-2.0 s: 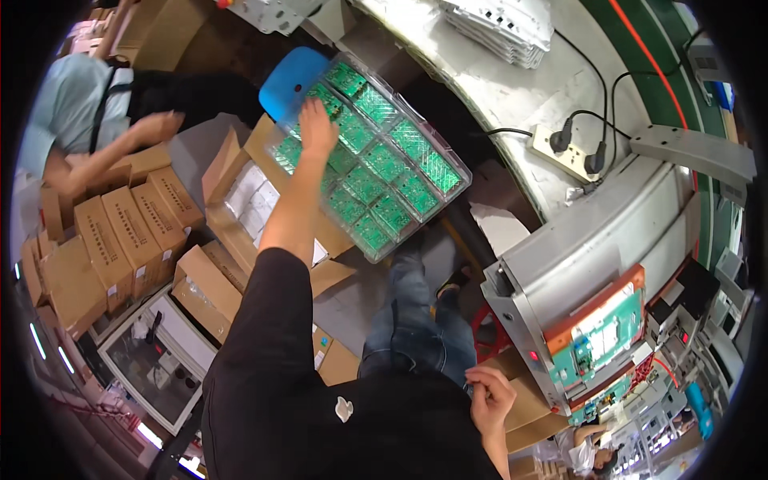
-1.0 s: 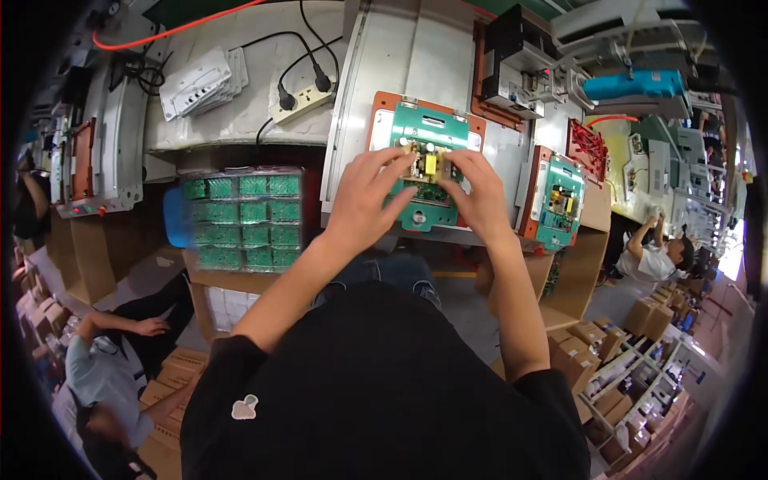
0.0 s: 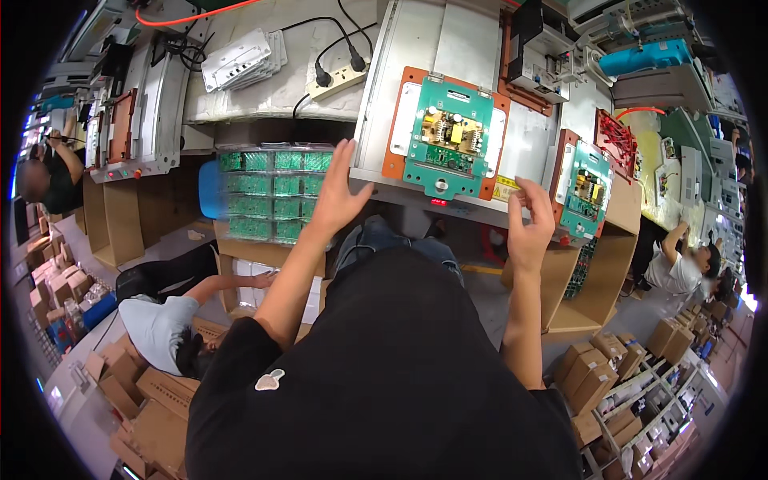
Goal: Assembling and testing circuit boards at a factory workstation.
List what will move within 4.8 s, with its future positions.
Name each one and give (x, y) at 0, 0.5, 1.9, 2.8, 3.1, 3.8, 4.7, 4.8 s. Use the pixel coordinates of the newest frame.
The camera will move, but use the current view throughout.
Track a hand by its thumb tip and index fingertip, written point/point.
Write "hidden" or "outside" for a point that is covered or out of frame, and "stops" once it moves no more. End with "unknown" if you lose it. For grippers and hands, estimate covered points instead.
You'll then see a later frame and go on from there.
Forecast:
white housing with mounted circuit boards: (588, 188) (588, 188) (588, 188) (483, 246) (491, 242) (536, 207) (534, 228) (539, 232)
green hinged fixture lid: (586, 190) (586, 190) (551, 89) (625, 141) stops
red connector wire: hidden hidden hidden hidden hidden (638, 121) (569, 220) (571, 223)
left hand: (366, 182)/(351, 140) (330, 195)/(321, 155) (548, 139)/(570, 121) (469, 265)/(441, 224) (484, 269)/(451, 225) (532, 231)/(508, 194) (534, 256)/(532, 227) (540, 260)/(536, 229)
right hand: (512, 197)/(517, 180) (511, 241)/(515, 228) (510, 130)/(505, 124) (530, 222)/(529, 219) (597, 192)/(598, 186) (637, 114)/(637, 104) (572, 225)/(573, 216) (574, 229)/(574, 219)

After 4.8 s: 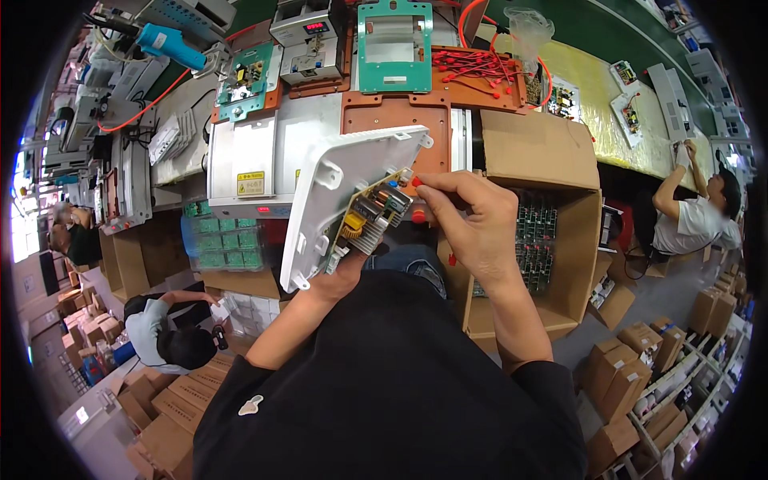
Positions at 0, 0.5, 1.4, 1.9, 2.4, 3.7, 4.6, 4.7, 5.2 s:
white housing with mounted circuit boards: (352, 204) (361, 206) (363, 192) (510, 177) (640, 125) hidden hidden hidden hidden
white plastic housing: hidden hidden hidden hidden hidden (380, 169) (356, 143) (356, 140) (412, 134)
left hand: (382, 239)/(368, 203) (366, 238)/(361, 212) (380, 222)/(374, 193) (443, 206)/(450, 193) (382, 207)/(388, 185) (407, 235)/(431, 216) (323, 202)/(341, 179) (329, 199)/(345, 174) (416, 168)/(425, 144)
right hand: (427, 191)/(423, 179) (430, 189)/(430, 178) (429, 190)/(427, 182) (533, 208)/(532, 191) (636, 114)/(627, 107) (568, 285)/(574, 279) (483, 216)/(486, 215) (485, 216)/(489, 217) (556, 226)/(559, 226)

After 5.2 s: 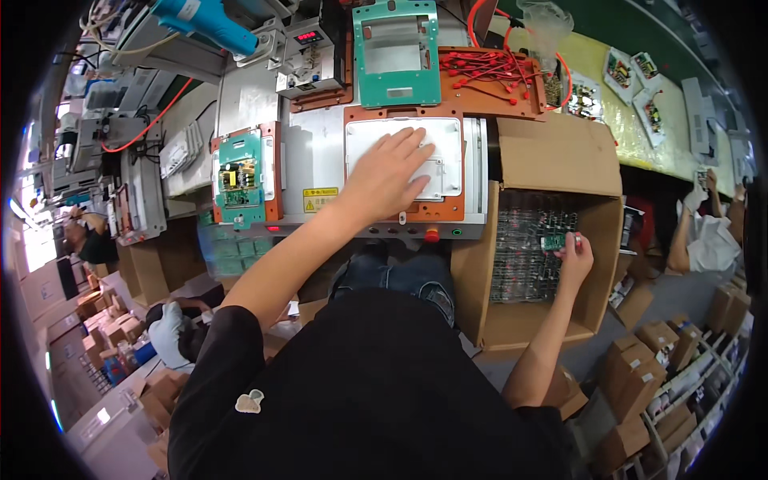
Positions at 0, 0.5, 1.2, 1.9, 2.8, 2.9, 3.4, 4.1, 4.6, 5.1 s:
green hinged fixture lid: (396, 54) (396, 54) (396, 54) (412, 45) (420, 36) (420, 36) (420, 36) (428, 136) (516, 163) (516, 163)
white plastic housing: (403, 157) (429, 126) stops
small green circuit board: (556, 242) (453, 157) (452, 157) (446, 159) (444, 134) (444, 133) (443, 140) stops
left hand: (419, 176)/(428, 151) (436, 166)/(443, 129) (426, 169)/(430, 155) (425, 170)/(427, 151) (420, 135)/(419, 124) (420, 139)/(420, 127) (431, 170)/(419, 154) (428, 195)/(421, 188) (437, 176)/(437, 166) (284, 188)/(273, 188)
right hand: (565, 235)/(568, 235) (483, 155)/(481, 146) (467, 160)/(469, 146) (464, 59)/(459, 40) (461, 137)/(455, 121) (462, 141)/(457, 124) (466, 86)/(462, 62) (479, 181)/(467, 171) (490, 184)/(475, 175) (488, 221)/(474, 221)

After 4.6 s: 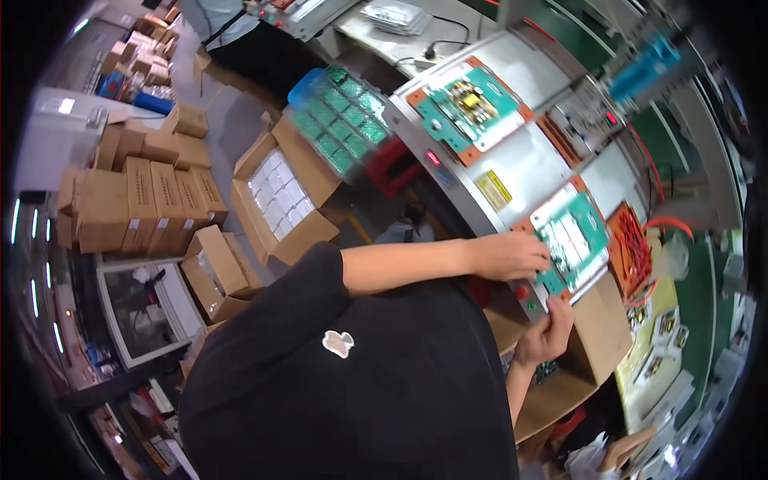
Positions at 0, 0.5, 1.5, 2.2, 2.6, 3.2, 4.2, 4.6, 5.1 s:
yellow power supply board: (472, 102) (472, 102) (472, 102) (472, 102) (472, 102) (472, 102) (472, 102) (444, 252) (456, 274)
white plastic housing: (523, 171) (523, 171) (523, 171) (523, 171) (523, 171) (523, 171) (523, 171) (486, 255) (507, 292)
green hinged fixture lid: (468, 106) (468, 106) (468, 106) (468, 106) (468, 106) (520, 169) (591, 156) (606, 150) (606, 150)
yellow power supply board: hidden (389, 130) (616, 295) (613, 321) (659, 293) stops
left hand: (527, 272)/(535, 266) (395, 139)/(388, 128) (509, 291)/(526, 283) (540, 273)/(555, 264) (495, 282)/(513, 260) (481, 195)/(487, 177) (449, 223)/(457, 221) (425, 247)/(439, 210) (445, 283)/(451, 234)
right hand: (548, 311)/(549, 298) (531, 333)/(524, 324) (521, 339)/(550, 318) (558, 294)/(578, 280) (576, 343)/(592, 335) (575, 353)/(588, 344) (541, 204)/(541, 195) (526, 266)/(533, 258) (625, 263)/(624, 267)

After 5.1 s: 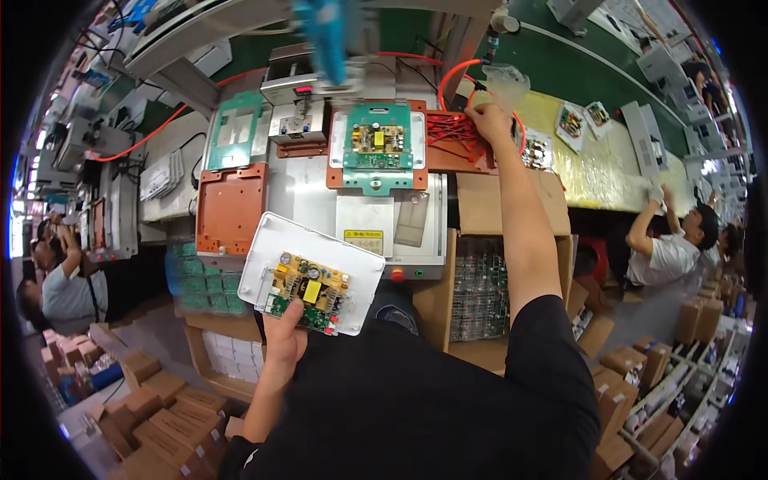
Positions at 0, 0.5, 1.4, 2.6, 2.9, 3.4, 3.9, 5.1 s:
yellow power supply board: (311, 284) (312, 240) (328, 292) hidden hidden hidden hidden hidden
white plastic housing: (312, 272) (322, 217) (317, 244) hidden hidden hidden hidden hidden
red connector wire: (468, 113) (505, 101) (382, 215) hidden hidden hidden hidden hidden
clear plastic compartment tray: (206, 280) (206, 280) (206, 280) (206, 280) (206, 280) (215, 258) (165, 335) (310, 453)
left hand: (298, 301)/(282, 266) (317, 247)/(299, 214) (356, 280)/(336, 245) (308, 258)/(317, 239) (221, 264)/(218, 262) (266, 297)/(272, 302) (236, 338)/(238, 332) (357, 436)/(366, 443)
right hand: (470, 109)/(477, 112) (504, 109)/(494, 103) (390, 224)/(387, 210) (603, 205)/(597, 198) (572, 197)/(568, 199) (550, 248)/(553, 258) (375, 198)/(382, 199) (328, 247)/(331, 246)

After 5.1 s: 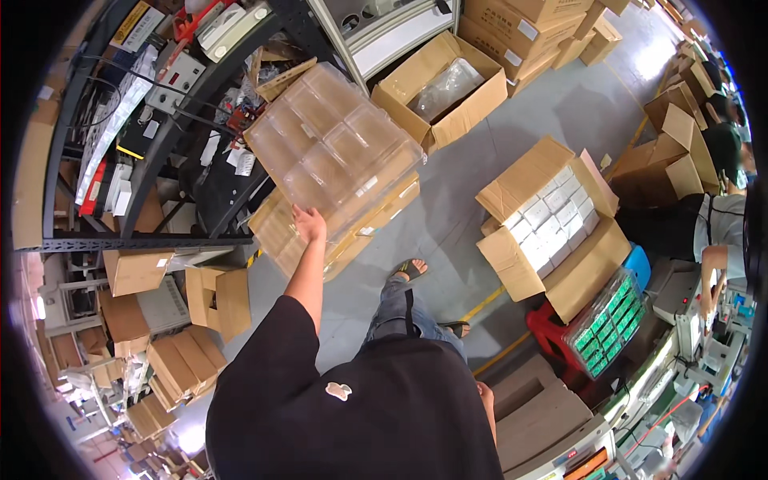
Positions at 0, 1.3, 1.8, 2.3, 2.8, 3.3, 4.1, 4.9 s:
yellow power supply board: hidden (501, 282) (539, 407) (529, 410) (544, 415) (494, 464) (506, 472) (537, 456)
white plastic housing: hidden hidden hidden hidden hidden (650, 323) (583, 418) (591, 431)
left hand: (309, 205)/(293, 202) (512, 286)/(506, 282) (550, 405)/(532, 406) (548, 418)/(530, 415) (559, 423)/(549, 418) (631, 324)/(639, 332) (561, 406)/(558, 423) (578, 431)/(563, 431)
right hand: (473, 385)/(471, 383) (356, 421)/(355, 417) (524, 410)/(537, 422) (419, 461)/(420, 460) (491, 461)/(489, 462) (505, 467)/(507, 458) (511, 479)/outside (542, 447)/(527, 466)

